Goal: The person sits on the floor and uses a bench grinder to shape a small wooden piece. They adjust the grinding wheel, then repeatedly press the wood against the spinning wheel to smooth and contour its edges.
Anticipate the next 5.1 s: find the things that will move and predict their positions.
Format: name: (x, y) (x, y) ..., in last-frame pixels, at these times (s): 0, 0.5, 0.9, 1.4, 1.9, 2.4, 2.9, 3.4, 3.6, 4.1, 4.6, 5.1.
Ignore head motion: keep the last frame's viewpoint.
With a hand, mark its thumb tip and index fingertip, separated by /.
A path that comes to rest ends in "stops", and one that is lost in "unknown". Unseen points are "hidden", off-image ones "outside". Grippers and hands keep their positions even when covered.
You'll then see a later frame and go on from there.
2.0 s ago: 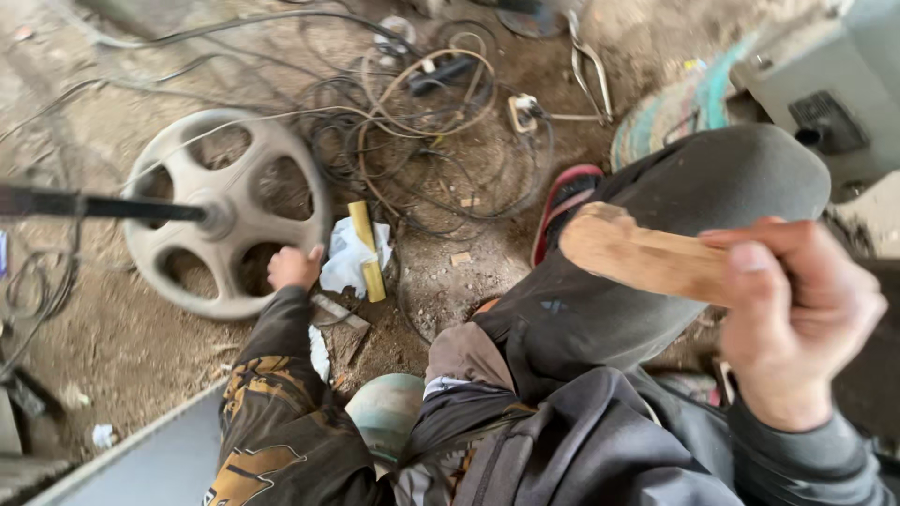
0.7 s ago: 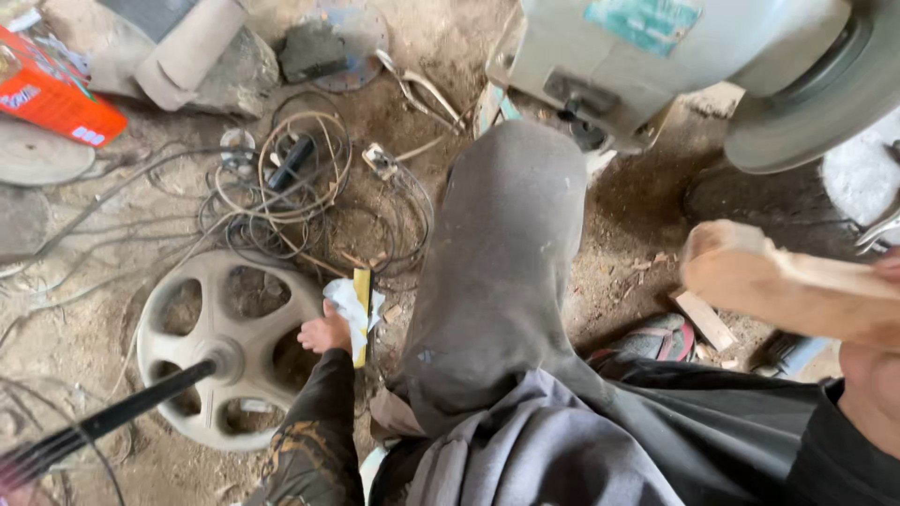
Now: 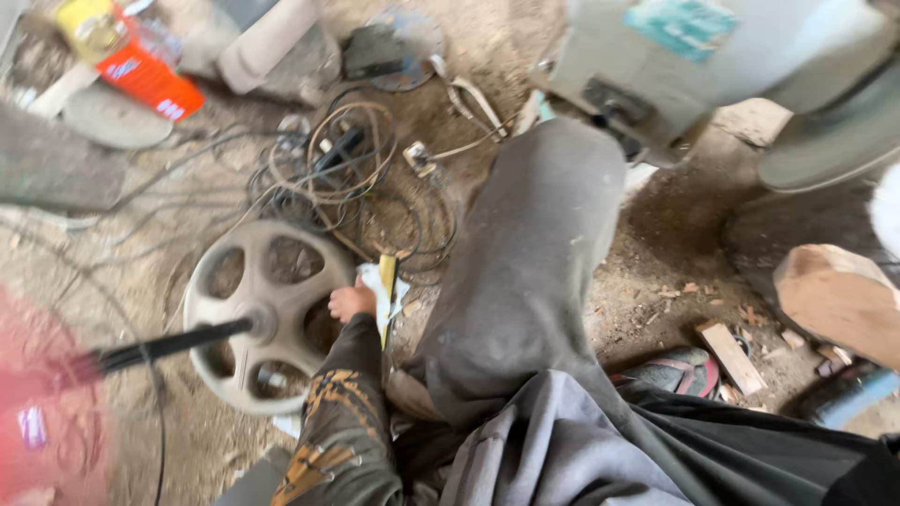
wooden handle blank: (851, 302) (835, 308) outside (844, 218) (820, 197) (808, 215) (812, 227) (811, 225) (810, 223) (846, 232) (821, 207) (824, 203)
pedestal fan with round gray base: (262, 322) (261, 361) (262, 356) (548, 260) stops
left hand: (359, 270)/(331, 297) (367, 326)/(341, 336) (359, 318)/(312, 329) (860, 294)/(790, 302) (831, 200)/(804, 229) (803, 205)/(777, 233) (810, 208)/(794, 236) (808, 198)/(785, 232) (808, 203)/(777, 238) (868, 249)/(843, 272) (847, 211)/(833, 226) (842, 202)/(828, 216)
right hand: (888, 317)/(857, 310) (896, 315)/(870, 316) outside outside (888, 170)/(873, 187) (879, 206)/(852, 223) (883, 234)/(852, 256) (866, 238)/(838, 261) (868, 232)/(843, 256) outside/(891, 247) (879, 190)/(870, 213) (880, 190)/(875, 212)

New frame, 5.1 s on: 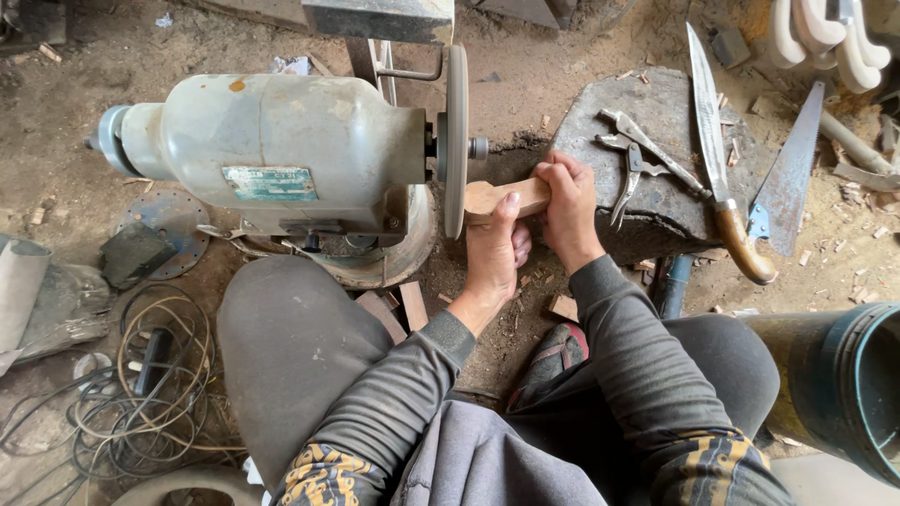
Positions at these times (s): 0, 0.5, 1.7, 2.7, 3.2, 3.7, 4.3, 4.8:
wooden handle blank: (512, 198) (508, 219) (502, 238) (476, 223) stops
left hand: (513, 199)/(522, 206) (496, 212)/(506, 219) (490, 284)/(488, 279) (460, 259)/(470, 250) (458, 255)/(468, 254) stops
right hand: (544, 166)/(550, 185) (554, 209)/(548, 230) (548, 206)/(528, 187) (505, 182)/(497, 185) (502, 179)/(495, 188) (499, 176)/(496, 193) stops

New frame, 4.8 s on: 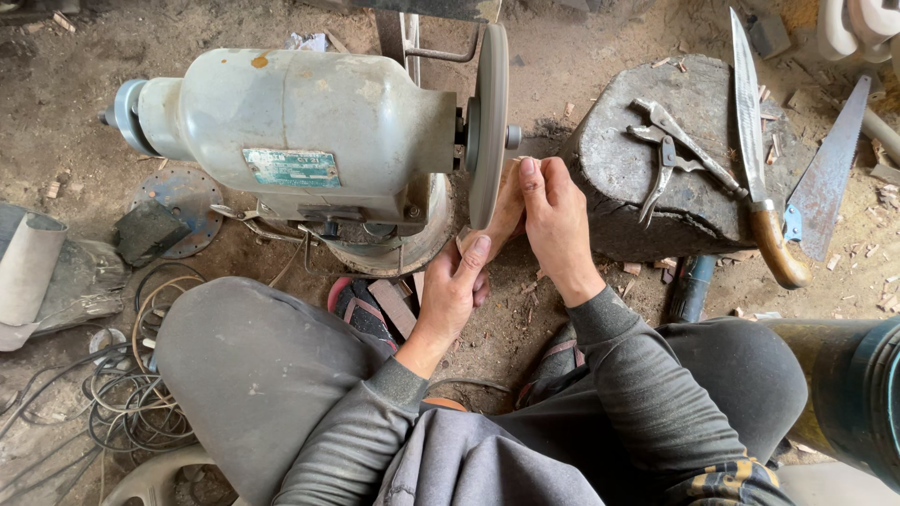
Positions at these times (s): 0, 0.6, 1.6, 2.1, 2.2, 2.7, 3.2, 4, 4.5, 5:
wooden handle blank: (505, 207) (502, 208) (513, 211) (508, 207) (508, 207) (506, 211) (501, 220) (491, 244) (488, 275) (518, 226)
left hand: (481, 240)/(492, 240) (477, 239)/(490, 241) (491, 249)/(493, 244) (485, 243)/(494, 241) (484, 242)/(495, 241) (484, 246)/(493, 243) (483, 254)/(494, 254) (479, 279)/(490, 276) (486, 318)/(484, 312) (505, 270)/(492, 258)
right hand: (528, 161)/(527, 182) (522, 161)/(526, 180) (546, 178)/(535, 177) (531, 170)/(525, 174) (528, 170)/(524, 175) (523, 170)/(523, 175) (518, 176)/(521, 186) (510, 200)/(511, 206) (514, 245)/(503, 235) (559, 207)/(539, 183)

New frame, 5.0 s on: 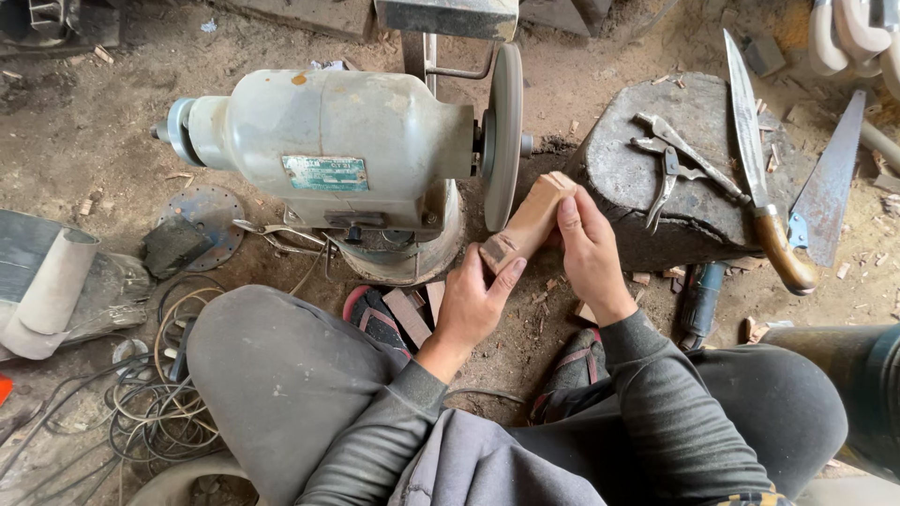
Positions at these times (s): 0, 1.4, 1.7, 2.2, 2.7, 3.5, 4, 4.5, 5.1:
wooden handle blank: (529, 222) (514, 211) (513, 215) (508, 231) (520, 271) (539, 248) (513, 218) (515, 180) (512, 176)
left hand: (517, 262)/(504, 254) (504, 248)/(507, 247) (502, 251)/(506, 254) (499, 267)/(507, 271) (518, 307)/(507, 302) (501, 275)/(536, 317) (522, 262)/(527, 293) (526, 222)/(535, 246) (525, 219)/(539, 242)
right hand: (566, 202)/(547, 182) (528, 177)/(525, 179) (522, 179)/(523, 183) (516, 194)/(520, 200) (545, 239)/(532, 238) (568, 222)/(560, 192) (527, 179)/(522, 176) (530, 136)/(522, 136) (528, 135)/(521, 137)

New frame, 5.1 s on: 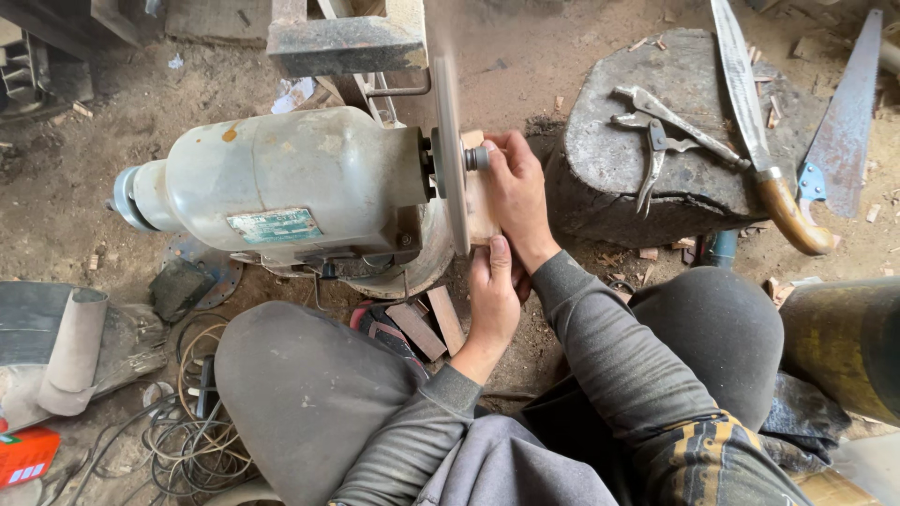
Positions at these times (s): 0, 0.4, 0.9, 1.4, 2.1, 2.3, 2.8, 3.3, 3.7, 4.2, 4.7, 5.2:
wooden handle blank: (478, 193) (481, 230) (477, 227) (478, 187) (476, 181) (478, 186) (507, 203) (478, 183) (476, 178) (477, 180) (475, 178) (476, 200)
left hand: (494, 239)/(516, 258) (497, 279)/(518, 299) (496, 271)/(517, 279) (497, 235)/(518, 236) (486, 231)/(512, 211) (492, 237)/(520, 214) (536, 245)/(544, 266) (501, 220)/(507, 201) (497, 208)/(496, 192) (499, 208)/(492, 186) (496, 212)/(499, 192) (495, 234)/(506, 211)
right hand: (489, 146)/(484, 147) (483, 189)/(484, 183) (484, 181)/(482, 179) (489, 144)/(484, 143) (486, 138)/(481, 137) (487, 141)/(486, 135) (522, 156)/(510, 152) (489, 131)/(485, 142) (488, 121)/(489, 136) (493, 121)/(491, 139) (485, 127)/(490, 140) (486, 146)/(489, 156)

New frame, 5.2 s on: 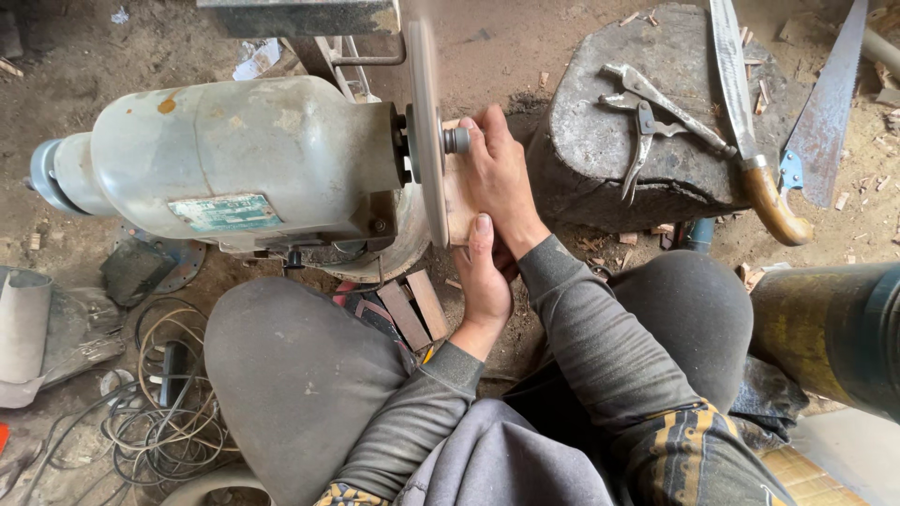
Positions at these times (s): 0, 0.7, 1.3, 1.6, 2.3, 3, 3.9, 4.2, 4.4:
wooden handle blank: (458, 183) (493, 250) (542, 257) (504, 246) (465, 184) (462, 166) (451, 220) (452, 222) (456, 210)
left hand: (479, 220)/(491, 195) (530, 288)/(531, 284) (560, 345)/(524, 283) (528, 296)/(531, 304) (485, 218)/(493, 255) (478, 201)/(494, 230) (472, 260)/(494, 297) (471, 263)/(491, 294) (468, 254)/(492, 285)
right hand: (470, 123)/(474, 134) (510, 191)/(494, 182) (568, 207)/(549, 180) (522, 194)/(512, 174) (477, 131)/(466, 132) (471, 105)/(468, 112) (461, 166)/(462, 167) (460, 168)/(464, 169) (467, 152)/(469, 155)

